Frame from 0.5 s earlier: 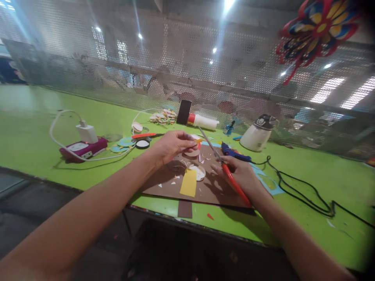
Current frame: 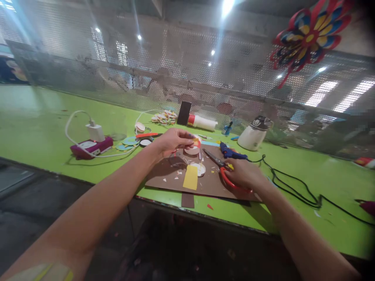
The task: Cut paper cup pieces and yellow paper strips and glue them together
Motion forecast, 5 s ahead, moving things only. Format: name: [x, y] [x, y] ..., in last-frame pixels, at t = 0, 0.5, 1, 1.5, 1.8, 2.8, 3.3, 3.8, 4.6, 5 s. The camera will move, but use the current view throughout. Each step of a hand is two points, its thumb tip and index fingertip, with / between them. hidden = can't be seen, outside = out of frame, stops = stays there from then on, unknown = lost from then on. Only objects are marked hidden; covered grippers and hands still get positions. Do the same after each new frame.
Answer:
red and yellow handled scissors: [221, 165] [223, 167] [223, 167] [223, 167] [224, 168] [234, 150] [225, 159] stops
small yellow paper strip: [196, 142] [184, 133] [180, 126] [189, 138] [190, 138] [195, 138] [197, 134] [200, 137] stops
larger yellow paper piece: [191, 177] [189, 177] [185, 155] stops
left hand: [195, 143]/[196, 141] [188, 134]/[184, 134] [182, 129]/[179, 128] [188, 134]/[186, 134] [188, 134]/[187, 132] [198, 135]/[195, 136] [201, 134]/[196, 138] [201, 137]/[198, 139] [203, 138]/[201, 139] [204, 138]/[201, 139]
right hand: [225, 169]/[224, 163] [192, 175]/[187, 159] [186, 148]/[188, 145] [218, 152]/[217, 153] [228, 173]/[223, 164] [228, 159]/[227, 149] [219, 166]/[219, 164] [218, 167]/[216, 168] [220, 170]/[215, 164] [220, 171]/[214, 165]

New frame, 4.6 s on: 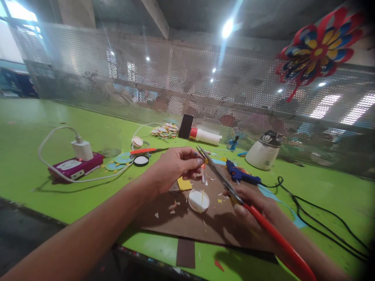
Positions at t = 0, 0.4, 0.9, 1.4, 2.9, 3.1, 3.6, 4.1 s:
small yellow paper strip: [204, 161] [205, 161] [205, 163] [205, 163] [212, 164] stops
left hand: [208, 162]/[204, 163] [209, 164]/[204, 164] [207, 165]/[203, 165] [207, 164]/[202, 165] [217, 166]/[215, 168] stops

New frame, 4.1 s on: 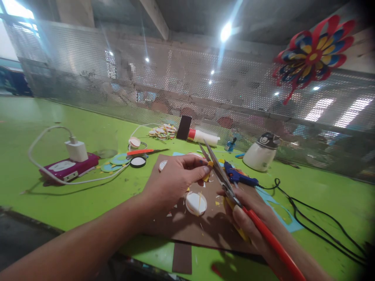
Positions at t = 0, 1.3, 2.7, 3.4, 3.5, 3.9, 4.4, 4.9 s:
red and yellow handled scissors: [233, 199] [234, 199] [252, 189] [259, 190] [261, 189] [265, 187] [279, 163] [244, 182]
small yellow paper strip: [209, 166] [209, 167] [225, 200] [226, 193] [228, 192] [234, 187] [243, 160] [200, 135]
left hand: [214, 168]/[213, 169] [212, 171]/[212, 173] [231, 202]/[223, 196] [229, 198]/[223, 198] [228, 196]/[223, 199] [241, 186]/[234, 192] [250, 165]/[243, 170] [206, 136]/[201, 141]
right hand: [230, 207]/[216, 195] [229, 206]/[217, 199] [233, 201]/[230, 183] [237, 203]/[237, 187] [237, 201]/[239, 186] [242, 197]/[244, 181] [250, 172]/[253, 157] [236, 186]/[228, 184]

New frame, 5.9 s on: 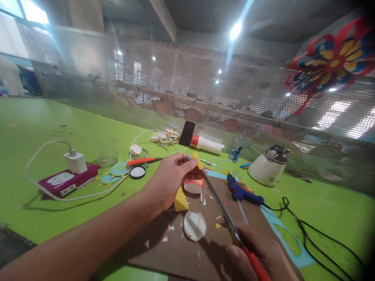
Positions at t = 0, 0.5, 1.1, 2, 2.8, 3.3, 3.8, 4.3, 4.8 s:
right hand: [228, 246]/[217, 230] [226, 244]/[219, 233] [227, 245]/[219, 234] [226, 243]/[221, 229] [226, 245]/[220, 233] [225, 247]/[222, 227] [225, 246]/[222, 229] [230, 249]/[222, 241] [233, 248]/[225, 226]

